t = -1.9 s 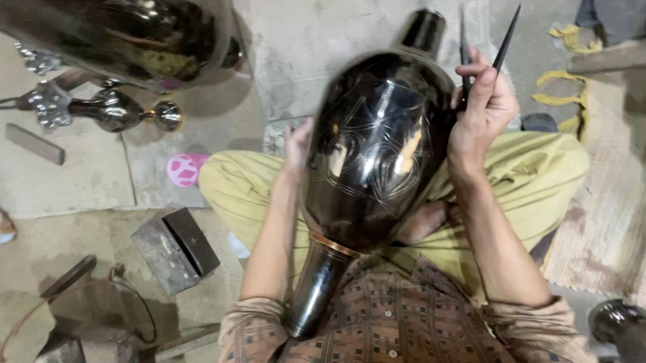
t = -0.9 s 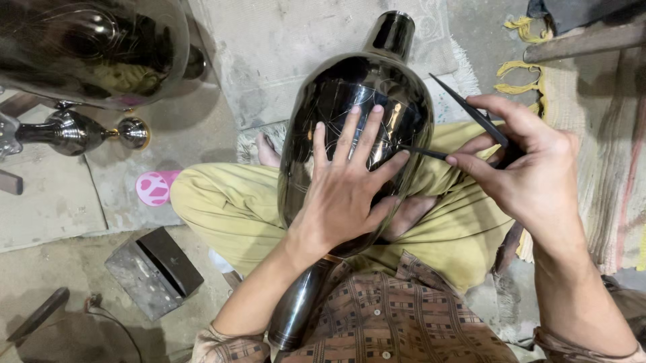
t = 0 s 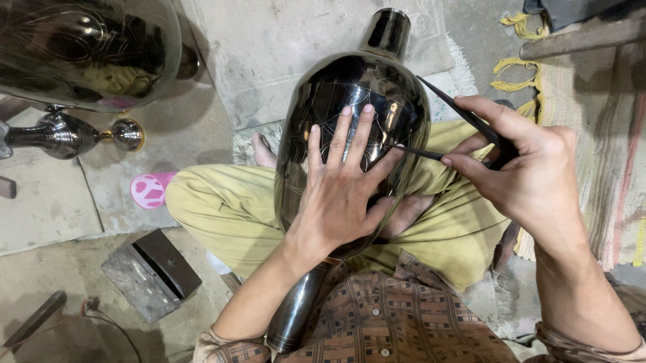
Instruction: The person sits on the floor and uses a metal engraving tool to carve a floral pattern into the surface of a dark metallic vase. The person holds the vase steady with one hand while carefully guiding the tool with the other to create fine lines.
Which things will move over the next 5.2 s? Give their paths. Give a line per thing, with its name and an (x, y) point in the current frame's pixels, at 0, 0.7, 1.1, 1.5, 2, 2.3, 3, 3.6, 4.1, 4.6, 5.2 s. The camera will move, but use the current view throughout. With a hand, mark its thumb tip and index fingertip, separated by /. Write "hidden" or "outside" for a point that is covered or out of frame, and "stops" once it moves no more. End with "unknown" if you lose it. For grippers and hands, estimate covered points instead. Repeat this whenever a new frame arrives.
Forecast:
black metal engraving divider: (465, 135) (426, 161) (395, 181) (395, 180) (405, 181) (400, 183) (416, 179) (418, 177) (458, 94) (455, 70) (471, 114)
left hand: (395, 199)/(399, 148) (339, 157)/(349, 132) (332, 151)/(346, 127) (333, 148)/(348, 125) (330, 152)/(349, 126) (329, 152)/(349, 124) (335, 150)/(351, 125) (333, 150)/(351, 123) (294, 109)/(297, 85) (289, 121)/(301, 113) (341, 166)/(342, 137)
right hand: (449, 156)/(459, 105) (416, 185)/(399, 168) (396, 188)/(350, 179) (388, 194)/(385, 180) (401, 203)/(397, 194) (397, 194)/(391, 185) (440, 197)/(417, 181) (451, 198)/(421, 188) (472, 101)/(447, 96) (469, 69)/(429, 65) (450, 135)/(482, 75)

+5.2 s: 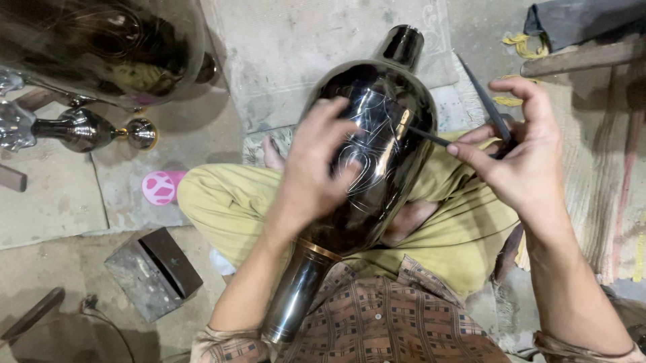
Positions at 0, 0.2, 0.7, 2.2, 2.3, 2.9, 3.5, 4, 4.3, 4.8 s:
black metal engraving divider: (479, 123) (476, 135) (475, 143) (471, 144) (471, 144) (471, 145) (450, 140) (411, 179) (406, 179) (414, 183)
left hand: (351, 169)/(353, 141) (395, 195)/(406, 160) (399, 203)/(410, 157) (398, 201)/(412, 155) (398, 201)/(411, 155) (397, 199)/(410, 157) (385, 188)/(396, 154) (352, 146)/(361, 119) (347, 148)/(360, 122) (347, 149)/(360, 123)
right hand: (459, 143)/(491, 87) (453, 154)/(471, 102) (458, 163)/(469, 111) (457, 160)/(464, 111) (456, 161)/(465, 110) (457, 161)/(462, 112) (448, 156)/(436, 105) (407, 188)/(394, 178) (399, 197)/(416, 189) (415, 198)/(398, 188)

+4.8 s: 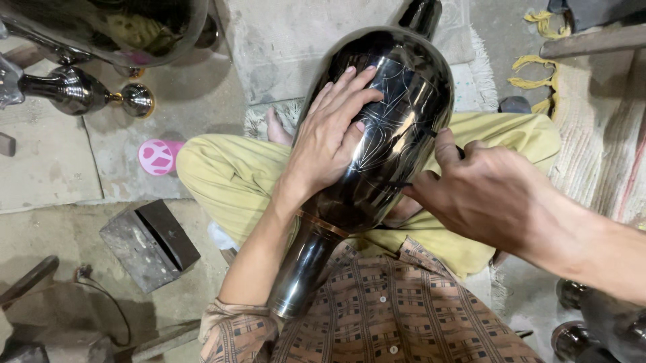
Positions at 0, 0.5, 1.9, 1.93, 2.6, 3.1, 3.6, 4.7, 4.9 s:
black metal engraving divider: (429, 163) (423, 161) (434, 164) (434, 164) (427, 167) (435, 167) (439, 158) (488, 63) (513, 107)
left hand: (360, 124)/(375, 97) (360, 120)/(375, 96) (356, 126)/(376, 98) (356, 126)/(376, 98) (361, 122)/(376, 98) (360, 122)/(375, 97) (363, 123)/(370, 90) (300, 110)/(276, 102) (309, 106)/(307, 69)
right hand: (430, 180)/(410, 169) (407, 184)/(426, 165) (446, 185)/(456, 175) (441, 187)/(456, 176) (435, 185)/(445, 175) (457, 189)/(432, 169) (462, 185)/(450, 165) (469, 52)/(468, 28) (475, 124)/(479, 106)

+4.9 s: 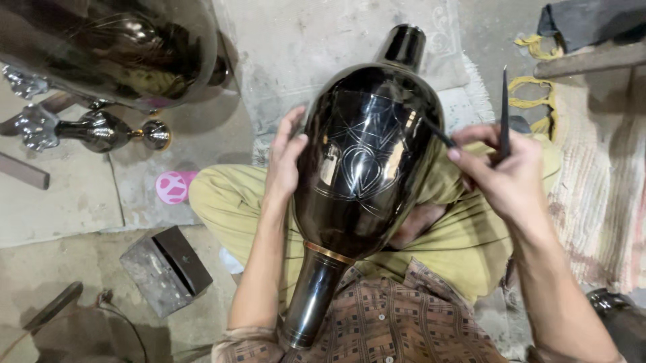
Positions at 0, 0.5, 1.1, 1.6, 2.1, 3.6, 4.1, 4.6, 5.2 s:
black metal engraving divider: (487, 136) (480, 151) (476, 151) (473, 151) (471, 151) (405, 186) stops
left hand: (303, 140)/(302, 108) (408, 210)/(416, 165) (409, 210)/(414, 157) (407, 210)/(413, 157) (407, 210)/(413, 158) (338, 168)/(351, 137) (337, 168)/(356, 138) stops
right hand: (453, 152)/(455, 136) (461, 172)/(484, 119) (459, 171)/(474, 120) (456, 172)/(471, 122) (456, 171)/(470, 122) (392, 207)/(386, 188) (391, 209)/(389, 200) (385, 215)/(397, 203) (389, 216)/(399, 200)

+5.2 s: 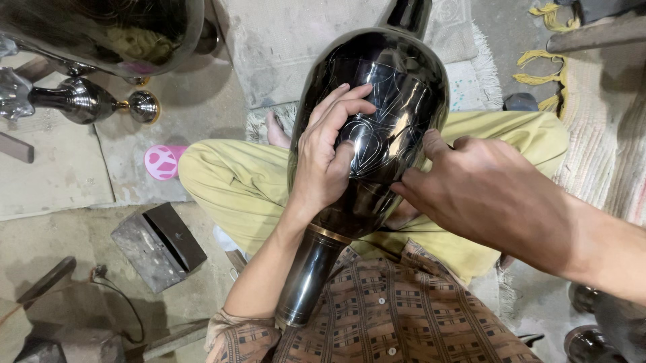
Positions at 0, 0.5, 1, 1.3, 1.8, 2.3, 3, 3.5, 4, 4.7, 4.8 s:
black metal engraving divider: (419, 163) (424, 167) (418, 165) (425, 167) (434, 155) (478, 130) (470, 136) (468, 138) (462, 140) (417, 166) (415, 166)
left hand: (341, 147)/(369, 110) (340, 149)/(369, 111) (339, 149)/(366, 112) (341, 148)/(369, 112) (360, 158)/(392, 113) (404, 195)/(405, 154) (406, 197)/(421, 138) (406, 196)/(424, 136) (406, 196)/(422, 136) (344, 135)/(363, 107) (344, 133)/(362, 105)
right hand: (402, 199)/(413, 180) (414, 191)/(415, 180) (408, 189)/(418, 181) (423, 180)/(433, 174) (438, 183)/(444, 168) (505, 127)/(473, 130) (482, 134)/(462, 140) (481, 137)/(465, 142) (473, 142)/(467, 149) (402, 196)/(404, 189) (401, 198)/(400, 187)

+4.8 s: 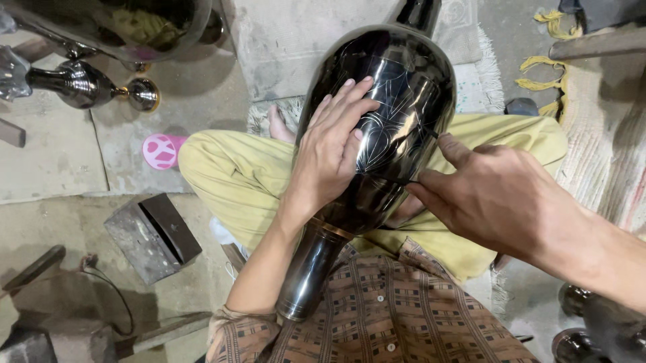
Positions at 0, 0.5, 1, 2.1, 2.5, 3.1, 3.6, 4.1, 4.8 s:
large dark engraved metal vase: (367, 140) (368, 140) (366, 140) (369, 139) (369, 139) (376, 143) (363, 142) (370, 136) (382, 134)
black metal engraving divider: (424, 163) (423, 165) (435, 170) (436, 168) (436, 167) (507, 109) (484, 67) (519, 91) (516, 123)
left hand: (352, 129)/(372, 102) (350, 131)/(371, 104) (348, 129)/(372, 101) (354, 132)/(380, 102) (353, 131)/(382, 101) (345, 111)/(339, 76) (298, 90)/(310, 72) (301, 92)/(308, 63) (422, 178)/(439, 129)
right hand: (410, 195)/(407, 185) (420, 187)/(398, 170) (452, 197)/(427, 182) (464, 193)/(435, 176) (468, 184)/(436, 172) (500, 117)/(501, 100) (478, 60)/(468, 50) (478, 101)/(484, 77) (484, 143)/(521, 87)

